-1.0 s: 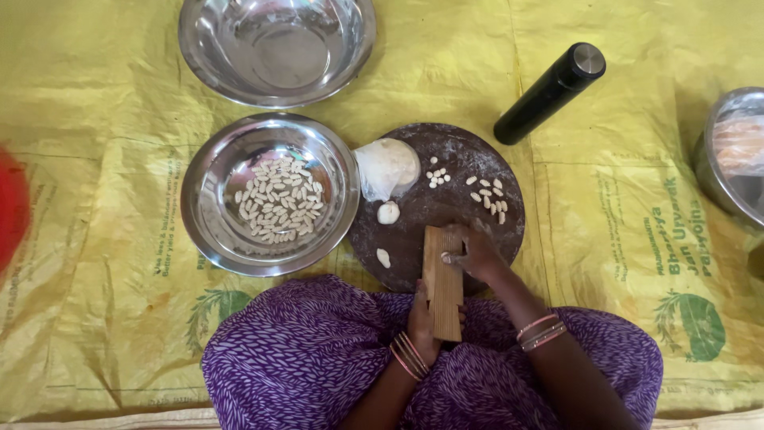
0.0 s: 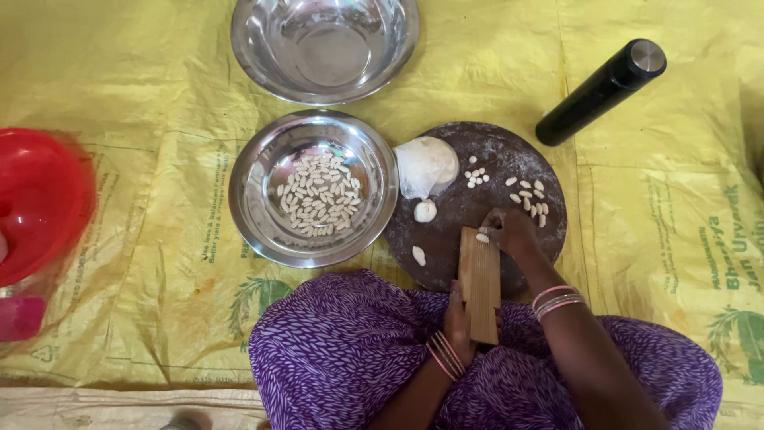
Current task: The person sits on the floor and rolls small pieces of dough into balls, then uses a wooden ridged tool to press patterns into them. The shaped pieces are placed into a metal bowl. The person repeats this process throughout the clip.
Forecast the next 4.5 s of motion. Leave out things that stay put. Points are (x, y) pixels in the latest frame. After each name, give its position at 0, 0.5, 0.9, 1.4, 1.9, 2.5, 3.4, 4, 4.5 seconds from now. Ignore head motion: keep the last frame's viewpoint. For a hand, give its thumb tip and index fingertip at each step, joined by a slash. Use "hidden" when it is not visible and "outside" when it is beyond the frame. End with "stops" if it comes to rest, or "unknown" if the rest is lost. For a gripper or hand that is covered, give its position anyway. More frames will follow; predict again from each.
small dough piece: (486, 178) (486, 178) (482, 178) (484, 243) (480, 264) (474, 253) (479, 236) hidden hidden
left hand: (450, 279)/(490, 297) (448, 279)/(490, 298) (450, 279)/(491, 302) (448, 279)/(488, 296) (451, 281)/(485, 295) (469, 286)/(482, 301) (462, 282)/(488, 297) (483, 295)/(492, 302) (487, 299)/(493, 304)
right hand: (483, 233)/(488, 227) (487, 225)/(491, 222) (484, 184)/(487, 174) (482, 244)/(488, 239) (476, 267)/(480, 259) (471, 256)/(479, 231) (474, 228)/(485, 228) (516, 188)/(517, 180) (476, 188)/(472, 177)

